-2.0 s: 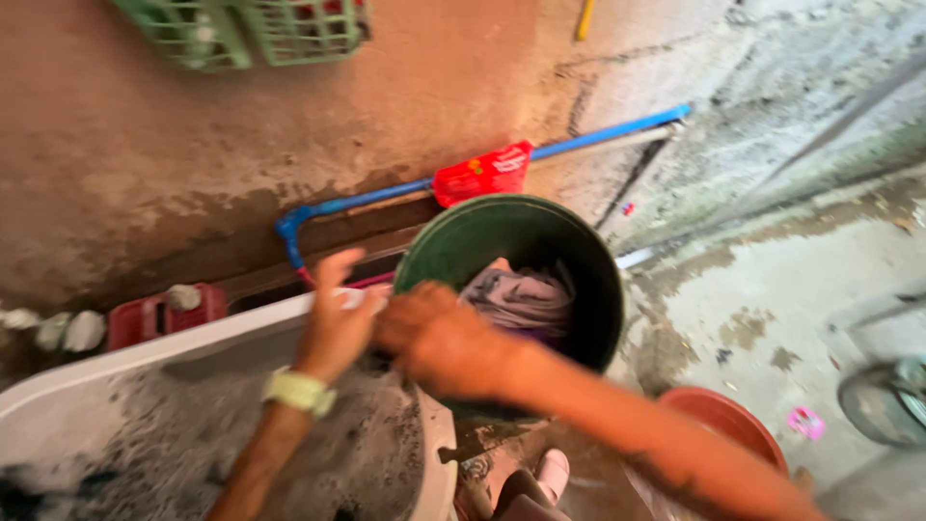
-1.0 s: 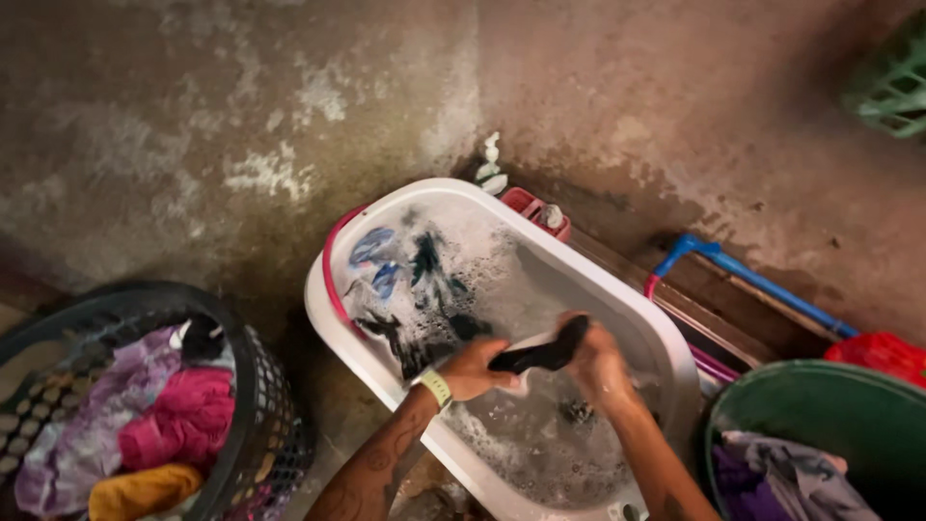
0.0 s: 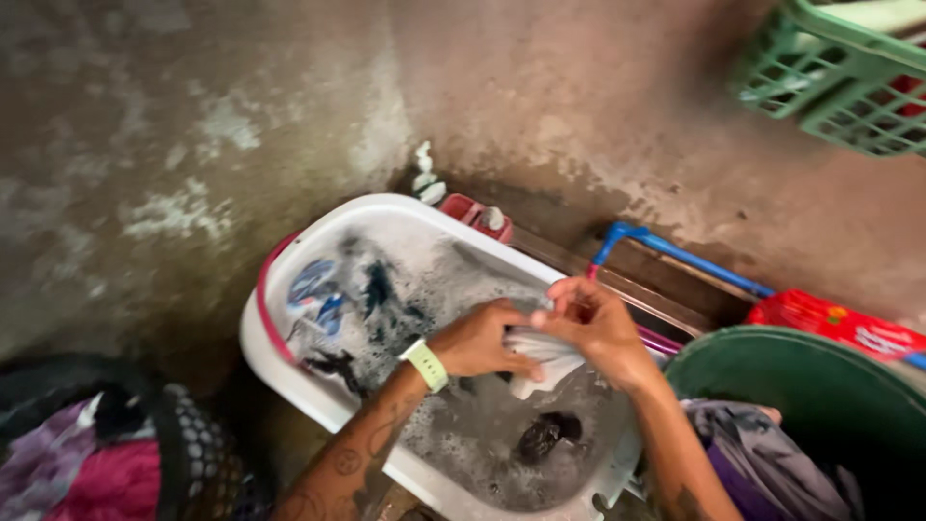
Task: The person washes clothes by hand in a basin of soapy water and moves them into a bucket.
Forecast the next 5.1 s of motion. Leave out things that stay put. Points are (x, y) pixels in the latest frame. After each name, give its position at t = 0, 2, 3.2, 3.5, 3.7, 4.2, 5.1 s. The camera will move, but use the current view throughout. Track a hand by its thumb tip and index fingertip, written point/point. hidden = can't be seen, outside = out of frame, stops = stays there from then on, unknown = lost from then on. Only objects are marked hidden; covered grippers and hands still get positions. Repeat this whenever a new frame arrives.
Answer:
small black and pale pink garment: (540, 355) hidden (482, 346) (555, 354) (611, 361) (796, 381) (706, 396)
dark green garment with pale trim: (380, 294) (380, 294) (380, 294) (380, 294) (380, 294) (380, 294) (418, 351)
left hand: (535, 371)/(527, 332) (563, 328)/(560, 324) (458, 290)/(466, 317) (520, 309)/(525, 315) (546, 370)/(544, 361) (795, 301)/(773, 306) (450, 407)/(437, 384)
right hand: (539, 322)/(548, 304) (514, 337)/(530, 308) (552, 296)/(532, 296) (444, 378)/(449, 384) (452, 405)/(451, 400) (804, 387)/(857, 357) (446, 410)/(446, 393)

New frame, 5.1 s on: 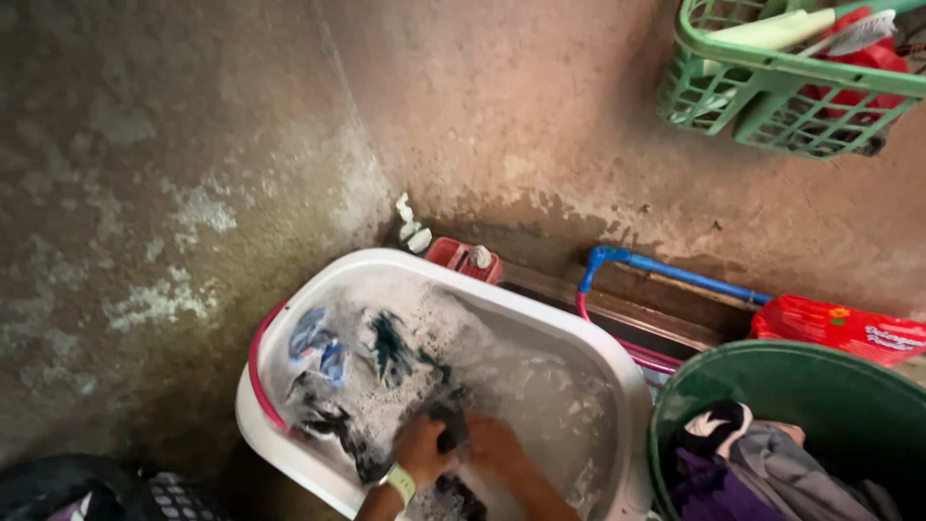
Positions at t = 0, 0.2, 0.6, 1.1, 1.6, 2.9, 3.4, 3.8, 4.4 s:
dark green garment with pale trim: (427, 398) (434, 400) (480, 406) (486, 367) (505, 388) (516, 336) (484, 376) (492, 397) (490, 370)
small pink cloth: hidden hidden hidden hidden hidden (551, 398) (561, 386) (571, 375) (584, 360)
left hand: (461, 457)/(445, 434) (445, 451)/(436, 445) (476, 411)/(458, 356) (473, 317)/(468, 321) (486, 396)/(482, 376) (490, 268)/(499, 284) (477, 390)/(468, 379) (504, 383)/(500, 376) (492, 389)/(476, 371)
right hand: (459, 459)/(457, 441) (467, 464)/(475, 456) (488, 393)/(479, 383) (550, 352)/(553, 362) (529, 427)/(540, 405) (561, 399)/(565, 398) (503, 444)/(491, 406) (499, 436)/(511, 384) (488, 380)/(503, 336)

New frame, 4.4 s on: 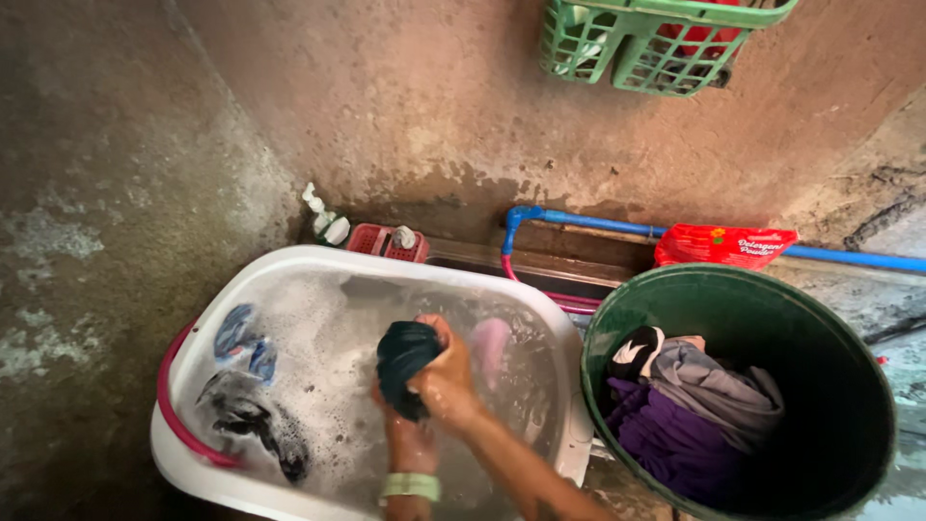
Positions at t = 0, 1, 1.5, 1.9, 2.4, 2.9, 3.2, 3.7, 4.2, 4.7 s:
dark green garment with pale trim: (407, 366) (402, 396) (399, 395) (520, 385) (672, 372) (657, 365) stops
blue and grey patterned garment: (245, 343) (245, 343) (245, 343) (245, 343) (245, 343) (245, 343) (245, 343) (245, 343) (231, 363) (370, 398)
black garment: (258, 423) (258, 423) (258, 423) (258, 423) (258, 423) (258, 423) (255, 438) (432, 439) (453, 398) (447, 420)
left hand: (416, 384)/(398, 371) (367, 357)/(381, 376) (459, 357)/(468, 351) (515, 392)/(518, 376) (663, 329)/(628, 298) (381, 367)/(357, 357) (375, 415)/(356, 409) (468, 382)/(457, 369) (349, 382)/(327, 381) (458, 430)/(445, 430)
right hand: (401, 378)/(409, 330) (441, 361)/(457, 364) (402, 460)/(397, 457) (434, 468)/(423, 462) (649, 381)/(667, 344) (445, 416)/(437, 376) (431, 478)/(419, 451) (478, 378)/(467, 388) (456, 435)/(472, 400) (484, 380)/(485, 377)

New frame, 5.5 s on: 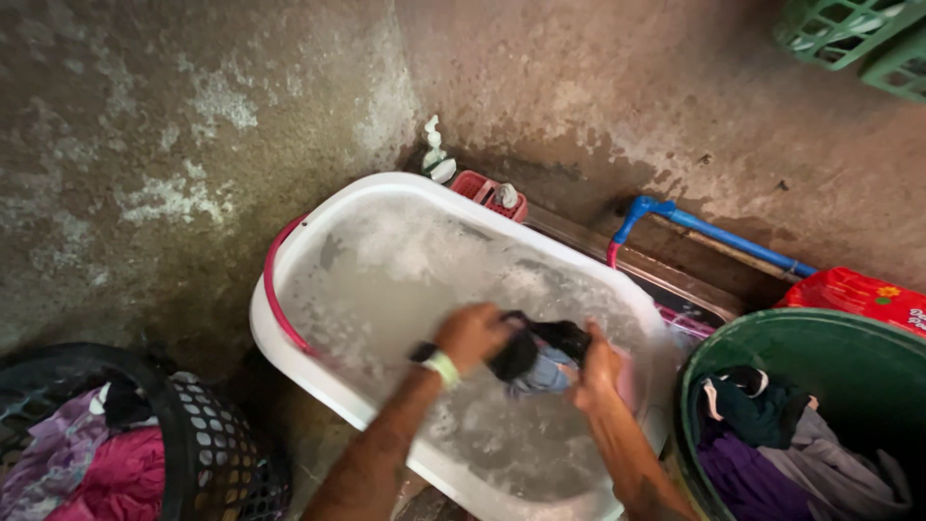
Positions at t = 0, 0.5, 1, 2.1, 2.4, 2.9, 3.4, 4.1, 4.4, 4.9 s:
blue and grey patterned garment: (540, 370) (521, 353) hidden (510, 349) (531, 334) (519, 329) (589, 375) (509, 350) (484, 338) (492, 289)
black garment: (532, 340) (539, 318) (548, 288) (449, 329) (461, 325) (514, 318) (603, 304) (614, 320) (619, 327) (628, 341)
left hand: (513, 326)/(492, 327) (503, 356)/(496, 328) (544, 319)/(520, 276) (480, 323)/(481, 299) (491, 372)/(507, 344) (531, 322)/(518, 305) (628, 381)/(596, 364) (498, 353)/(495, 327) (502, 349)/(493, 328) (488, 260)/(475, 250)
right hand: (579, 321)/(564, 327) (510, 394)/(528, 368) (509, 360)/(529, 286) (540, 371)/(537, 353) (534, 391)/(523, 364) (522, 346)/(526, 329) (561, 320)/(541, 320) (526, 390)/(544, 345) (520, 414)/(531, 372) (529, 297)/(537, 286)

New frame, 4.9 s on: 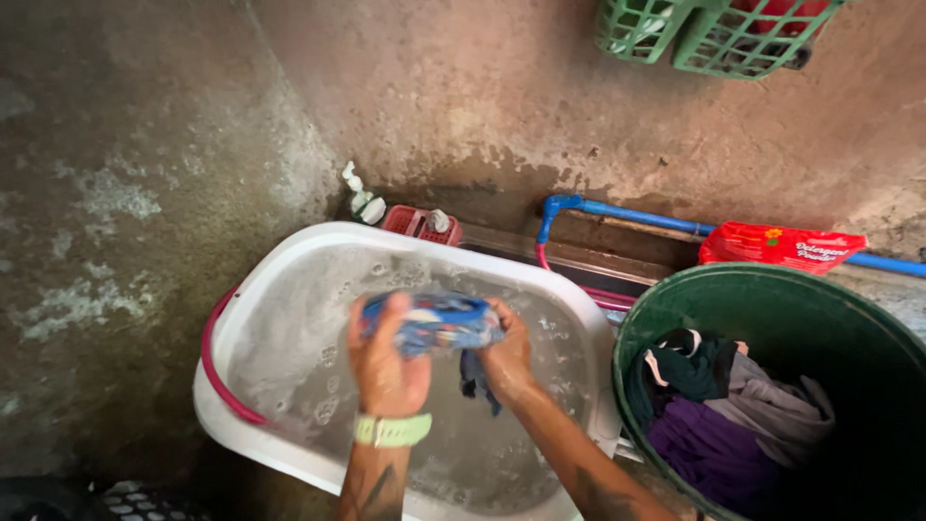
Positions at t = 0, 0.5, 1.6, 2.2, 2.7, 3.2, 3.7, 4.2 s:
blue and grey patterned garment: (431, 323) (450, 361) (376, 367) (465, 363) (817, 399) (784, 424) stops
black garment: (477, 376) (457, 398) hidden hidden (806, 371) hidden hidden hidden
left hand: (398, 305)/(386, 297) (396, 360)/(423, 330) (385, 336)/(406, 335) (500, 333)/(490, 328) (688, 333)/(698, 313) (406, 377)/(400, 364) (398, 439)/(395, 436) (426, 442)/(424, 439)
right hand: (462, 323)/(468, 311) (481, 383)/(476, 330) (391, 396)/(399, 384) (450, 423)/(440, 389) (847, 329)/(880, 322) (531, 438)/(525, 395) (507, 477)/(512, 462) (551, 412)/(556, 390)

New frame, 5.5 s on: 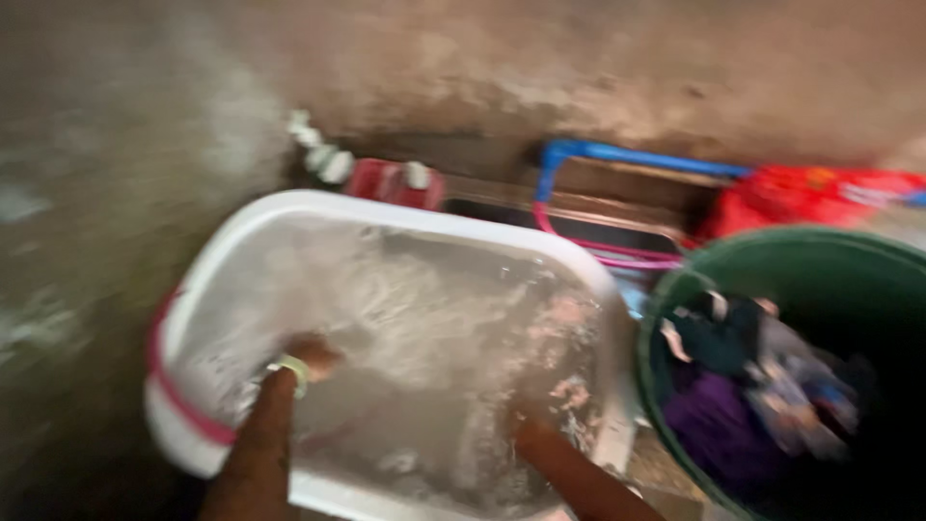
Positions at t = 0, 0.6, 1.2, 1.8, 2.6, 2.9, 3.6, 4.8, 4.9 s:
blue and grey patterned garment: (800, 402) (800, 402) (802, 384) (913, 373) (890, 386) outside (891, 361) (724, 397) (724, 397)
black garment: hidden hidden hidden (805, 370) (887, 400) (922, 413) outside hidden hidden
left hand: (330, 366)/(328, 366) (481, 360)/(490, 349) (538, 383)/(551, 351) (782, 439)/(787, 324) (803, 419)/(819, 428) (835, 458)/(873, 292) (895, 326)/(867, 294) (239, 428)/(247, 401) (279, 462)/(283, 434)
right hand: (504, 438)/(508, 426) (489, 452)/(495, 429) (761, 389)/(782, 377) (915, 442)/outside outside outside outside (424, 419)/(416, 389) (401, 428)/(388, 402)

